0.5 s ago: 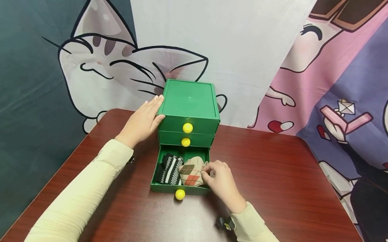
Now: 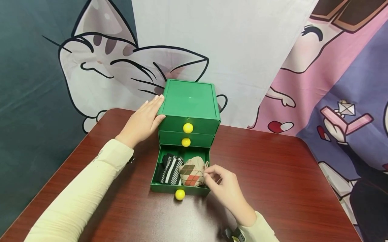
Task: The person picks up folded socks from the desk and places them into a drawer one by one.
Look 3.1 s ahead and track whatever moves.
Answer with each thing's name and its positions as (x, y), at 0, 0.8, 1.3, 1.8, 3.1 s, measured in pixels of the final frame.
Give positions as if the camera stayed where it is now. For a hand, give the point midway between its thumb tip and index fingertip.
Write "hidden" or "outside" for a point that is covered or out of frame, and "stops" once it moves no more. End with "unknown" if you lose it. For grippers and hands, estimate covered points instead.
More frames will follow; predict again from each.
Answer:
right hand: (203, 177) (180, 206) (176, 200) (177, 195) unknown

